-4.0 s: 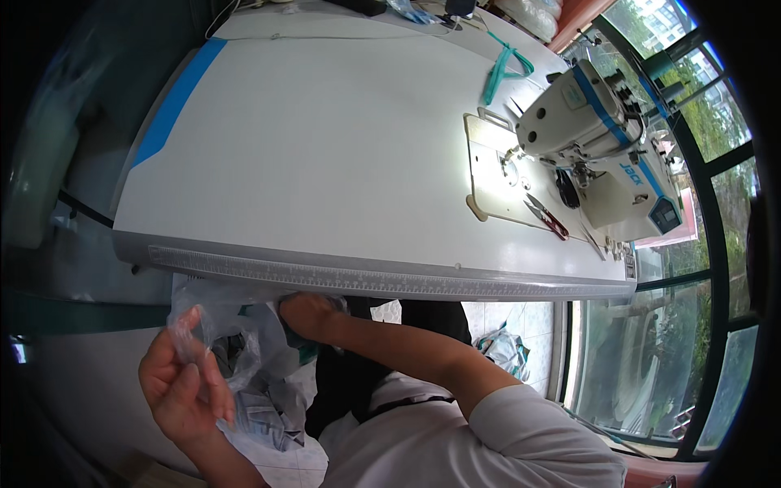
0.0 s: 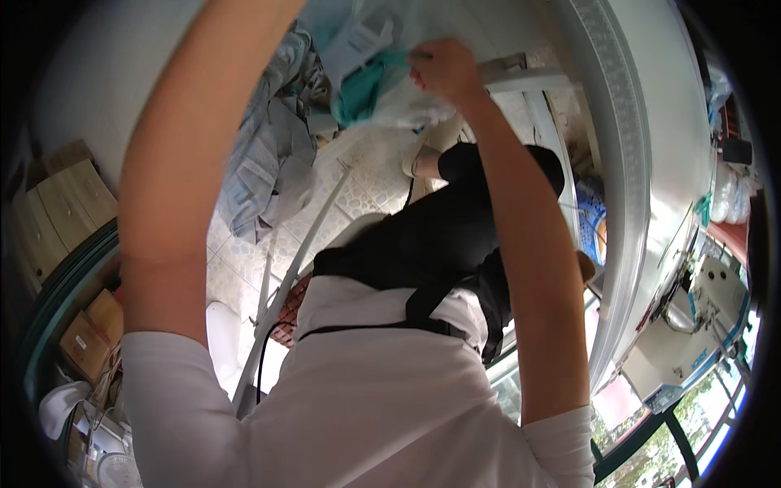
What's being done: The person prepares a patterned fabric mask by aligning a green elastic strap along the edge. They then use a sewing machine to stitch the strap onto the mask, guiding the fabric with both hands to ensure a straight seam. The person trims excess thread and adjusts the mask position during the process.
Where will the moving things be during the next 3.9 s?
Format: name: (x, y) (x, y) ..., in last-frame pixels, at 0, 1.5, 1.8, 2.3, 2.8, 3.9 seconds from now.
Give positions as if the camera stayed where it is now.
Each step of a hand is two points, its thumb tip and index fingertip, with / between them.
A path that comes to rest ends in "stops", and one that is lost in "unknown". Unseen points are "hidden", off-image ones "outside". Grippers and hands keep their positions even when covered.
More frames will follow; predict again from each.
clear plastic bag of zippers: (372, 76) (354, 87) (361, 62) (345, 50) stops
bunch of teal zippers: hidden (569, 71) (531, 219) (564, 297) (742, 223) (706, 223)
right hand: (408, 55)/(412, 63) (664, 123)/(652, 108) (551, 278)/(556, 269) (551, 321)/(552, 314) (665, 281)/(667, 250) (625, 255)/(634, 229)

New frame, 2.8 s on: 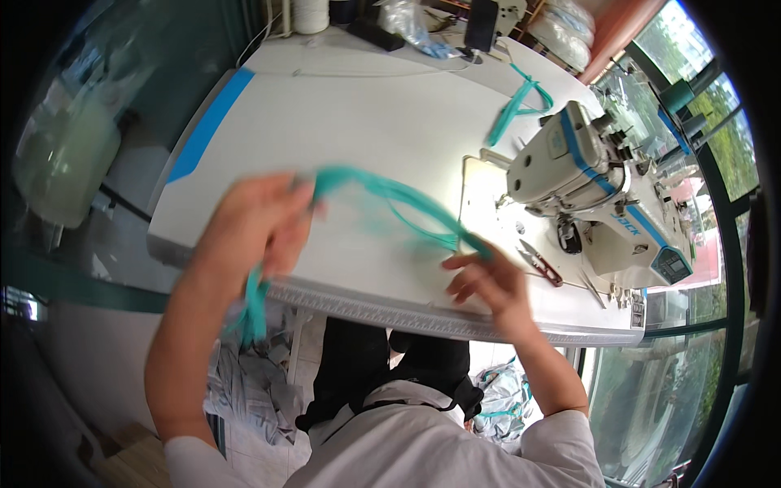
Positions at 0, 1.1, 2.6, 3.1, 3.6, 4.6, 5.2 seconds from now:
bunch of teal zippers: (372, 189) (538, 108) (528, 95) stops
teal and gold paisley fabric: hidden hidden (203, 417) hidden hidden (248, 173) (244, 194)
brown patterned fabric: hidden hidden hidden (210, 298) (390, 281) (400, 245) (400, 245)
red-handled thread snips: (542, 265) (542, 265) (542, 265) (542, 265) (542, 265) (446, 292) (316, 255)
left hand: (307, 186)/(318, 216) (531, 119)/(530, 110) (156, 407)/(161, 407) unknown
right hand: (467, 266)/(461, 236) (404, 305)/(386, 289) (415, 270)/(402, 261) (260, 359)/(241, 318) (425, 255)/(411, 246) (462, 294)/(454, 275) (313, 263)/(330, 252)

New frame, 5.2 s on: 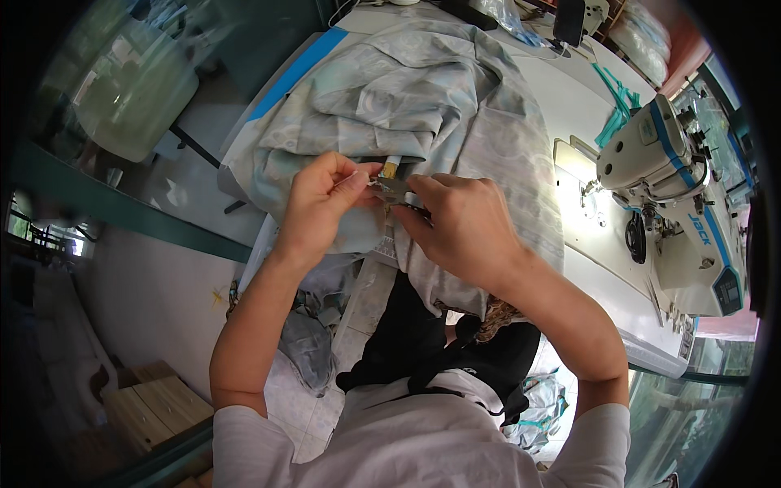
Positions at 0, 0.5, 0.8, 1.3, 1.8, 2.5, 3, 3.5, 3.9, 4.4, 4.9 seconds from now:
teal and gold paisley fabric: (348, 122) (356, 147) (356, 147) (304, 86) (290, 78) (259, 69) (386, 119) (497, 195) (494, 207) (495, 198) (546, 207)
brown patterned fabric: (494, 165) (494, 165) (494, 165) (462, 114) (417, 55) stops
red-handled thread snips: (409, 201) (596, 265) (604, 269) (617, 276) (628, 283) (628, 283) (628, 283) (628, 283) (628, 283) (628, 283) (620, 277)
left hand: (362, 169)/(365, 176) (301, 326)/(296, 325) (346, 252)/(334, 250) (273, 6)/(282, 14) unknown
right hand: (403, 211)/(422, 205) (583, 279)/(591, 260) (595, 284)/(609, 263) (499, 23)/(500, 29) (410, 128)/(409, 125) (340, 237)/(374, 153) (450, 261)/(421, 266) (442, 308)/(434, 322) (454, 305)/(442, 316) (457, 342)/(452, 352) (624, 290)/(630, 276)

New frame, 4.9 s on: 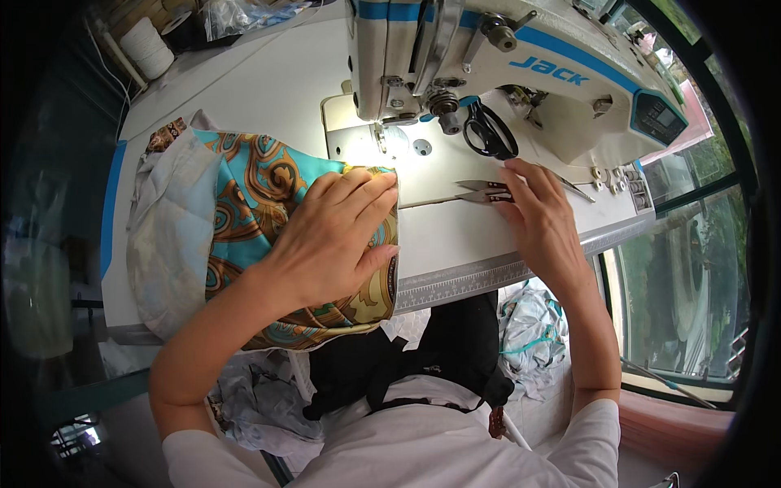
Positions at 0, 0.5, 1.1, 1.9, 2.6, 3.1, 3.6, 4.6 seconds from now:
teal and gold paisley fabric: (262, 232) (263, 225) (259, 222) (256, 230) (256, 224) (252, 219) (258, 221) (286, 239)
red-handled thread snips: (488, 192) (446, 188) (423, 176) (514, 181) stops
left hand: (386, 251)/(395, 190) (385, 256)/(399, 194) (389, 263)/(401, 196) (381, 259)/(398, 208) (374, 266)/(389, 221) (376, 252)/(384, 203) (385, 219)/(390, 170) (241, 200)/(236, 178)
right hand: (507, 200)/(504, 181) (461, 204)/(453, 169) (442, 189)/(425, 163) (406, 224)/(392, 177) (400, 217)/(394, 182) (399, 200)/(380, 162) (418, 179)/(424, 165) (412, 334)/(410, 318)

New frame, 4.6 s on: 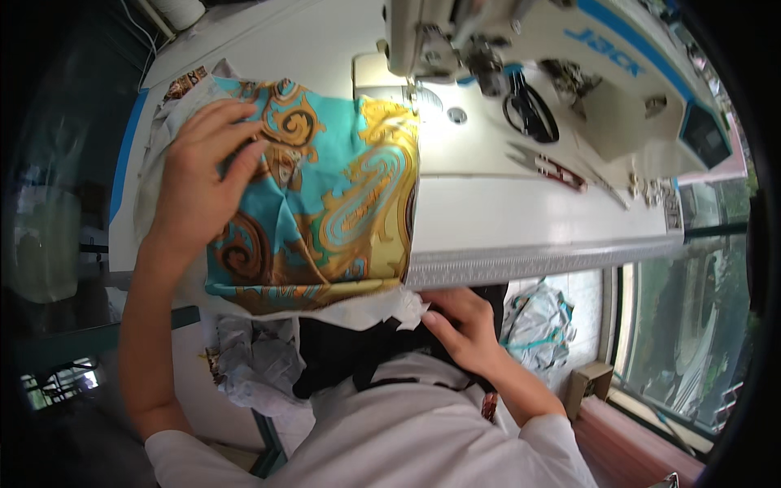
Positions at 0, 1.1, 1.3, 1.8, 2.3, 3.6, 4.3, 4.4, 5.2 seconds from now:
teal and gold paisley fabric: (299, 195) (283, 210) (285, 218) (306, 213) (300, 203) (303, 204) (291, 202) (289, 201) (265, 195)
left hand: (256, 150)/(254, 126) (219, 292)/(226, 264) (233, 226)/(252, 194) (368, 149)/(367, 141) (385, 131)/(376, 122) (343, 123)/(336, 120) (232, 209)/(225, 186) (231, 210)/(223, 185) (198, 333)/(189, 324)
right hand: (420, 314)/(420, 296) (376, 308)/(366, 320) (376, 306)/(381, 330) (398, 296)/(382, 307) (403, 303)/(393, 317) (398, 301)/(394, 308) (411, 305)/(410, 306) (420, 309)/(421, 306) (445, 319)/(437, 311)

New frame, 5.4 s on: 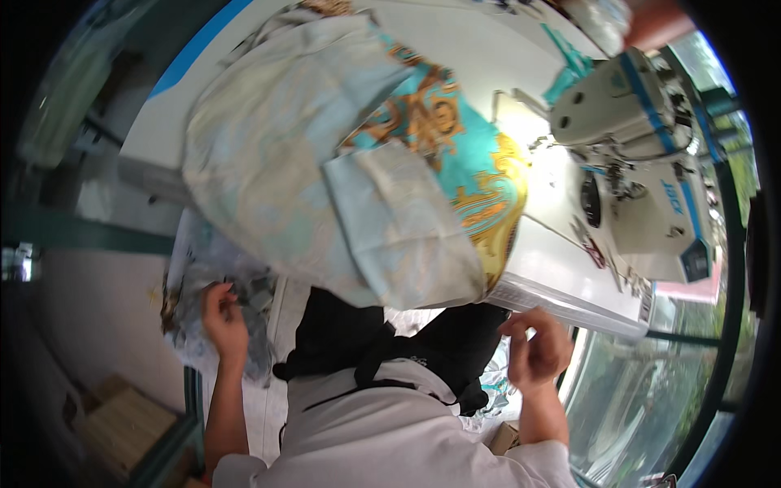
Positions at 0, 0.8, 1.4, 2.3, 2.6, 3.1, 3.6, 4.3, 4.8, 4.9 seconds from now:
teal zipper: hidden (571, 115) (591, 211) (520, 322) (499, 344) (499, 332) outside (466, 194) (464, 188) (460, 185)
left hand: (227, 301)/(227, 284) (220, 232)/(230, 209) (497, 378)/(516, 326) (533, 322)/(528, 347) (519, 340)/(509, 369) (516, 308)/(517, 302) unknown
right hand: (513, 318)/(513, 315) (566, 85)/(575, 94) (603, 227)/(597, 223) (545, 338)/(543, 307) (512, 325)/(510, 314) (493, 339)/(502, 338) (398, 240)/(411, 223) (606, 202)/(604, 200) (608, 281)/(614, 271) (609, 281)/(615, 273)

